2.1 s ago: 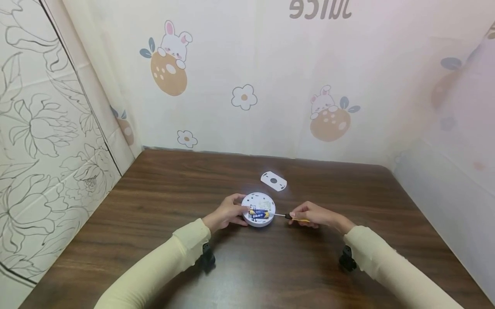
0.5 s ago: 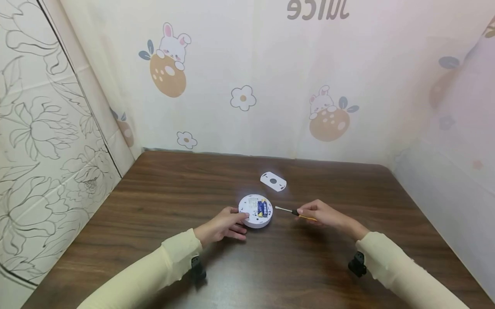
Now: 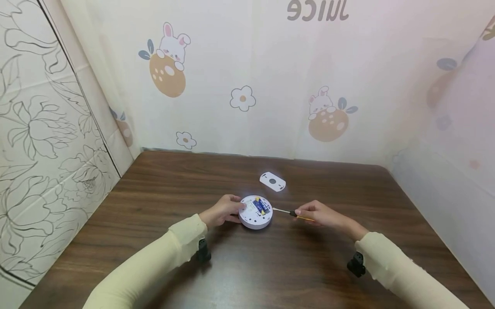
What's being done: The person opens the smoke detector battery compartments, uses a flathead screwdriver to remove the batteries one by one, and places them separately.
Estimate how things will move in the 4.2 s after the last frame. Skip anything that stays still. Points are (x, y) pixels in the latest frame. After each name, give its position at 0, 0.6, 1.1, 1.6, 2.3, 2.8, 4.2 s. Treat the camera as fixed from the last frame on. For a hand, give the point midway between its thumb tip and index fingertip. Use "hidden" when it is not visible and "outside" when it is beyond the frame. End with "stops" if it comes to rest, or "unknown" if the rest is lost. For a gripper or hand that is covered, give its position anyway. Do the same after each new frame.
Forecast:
yellow-handled screwdriver: (295, 215) (288, 207) (283, 202) (276, 200) (277, 199) (282, 201) (286, 206)
right hand: (304, 217) (298, 211) (292, 202) (288, 198) (289, 198) (292, 201) (293, 206)

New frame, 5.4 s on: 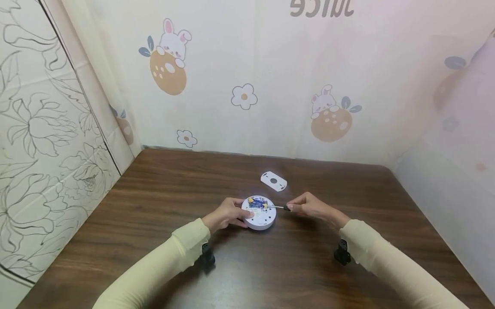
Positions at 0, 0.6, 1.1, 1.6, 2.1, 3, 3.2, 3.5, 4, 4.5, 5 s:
yellow-handled screwdriver: (288, 209) (288, 208) (288, 207) (287, 207) (289, 207) (300, 199) (301, 197) (301, 197) (301, 203) (301, 201) (298, 196)
right hand: (295, 208) (294, 207) (294, 207) (295, 208) (297, 207) (307, 199) (309, 199) (312, 198) stops

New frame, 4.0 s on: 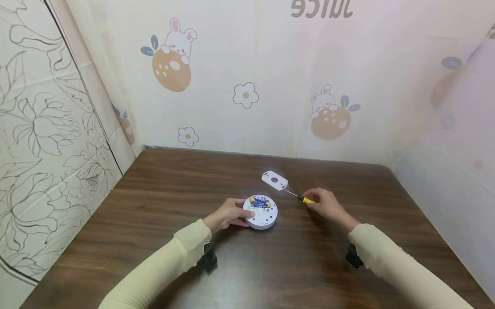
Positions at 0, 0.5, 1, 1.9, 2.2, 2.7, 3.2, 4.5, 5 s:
yellow-handled screwdriver: (303, 199) (303, 195) (297, 186) (297, 186) (302, 191) stops
blue and yellow battery: (262, 204) (262, 204) (262, 204) (262, 204) (262, 204) (262, 204) (259, 201) (259, 198) (261, 184)
right hand: (314, 200) (315, 202) (313, 199) (315, 196) (309, 191) (284, 190) (268, 200) (267, 196) (268, 186)

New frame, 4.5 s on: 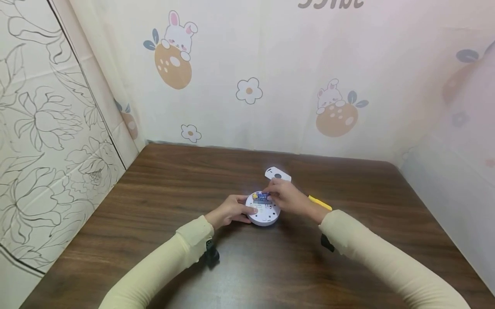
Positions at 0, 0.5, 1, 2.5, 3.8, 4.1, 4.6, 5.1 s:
blue and yellow battery: (265, 197) (266, 183) (262, 174) (255, 174) stops
right hand: (273, 197) (274, 186) (270, 176) (263, 173) (271, 172) (268, 180) (265, 197) (265, 200)

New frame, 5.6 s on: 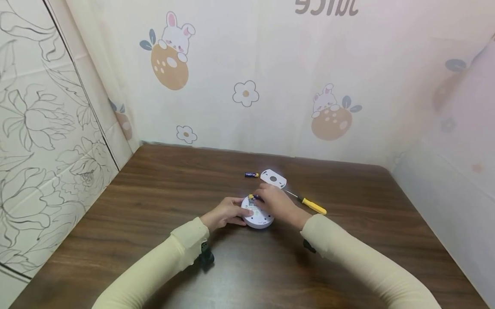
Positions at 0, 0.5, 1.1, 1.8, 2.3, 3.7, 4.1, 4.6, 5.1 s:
white oval cover plate: (273, 179) (273, 179) (273, 179) (273, 179) (273, 179) (273, 179) (273, 179) (273, 179) (278, 167)
blue and yellow battery: (255, 197) (256, 190) (255, 180) (251, 178) (248, 179) (253, 176) stops
right hand: (261, 201) (262, 194) (262, 183) (258, 180) (256, 179) (264, 174) (274, 168) (280, 165) (280, 174)

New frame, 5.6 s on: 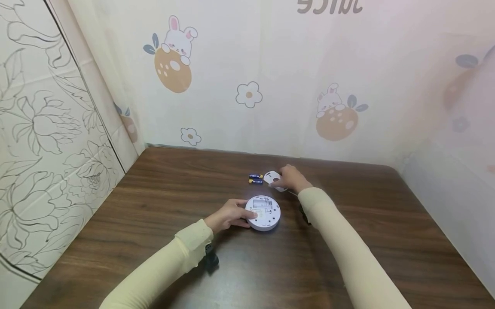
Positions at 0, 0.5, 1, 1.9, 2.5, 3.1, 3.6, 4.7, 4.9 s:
white oval cover plate: (276, 180) (278, 180) (279, 181) (284, 179) (281, 187) (265, 204) (259, 211) stops
left hand: (262, 210) (262, 211) (263, 211) (257, 212) (250, 214) (252, 210) stops
right hand: (283, 183) (283, 185) (283, 184) (286, 178) (285, 184) (270, 205) (265, 213) stops

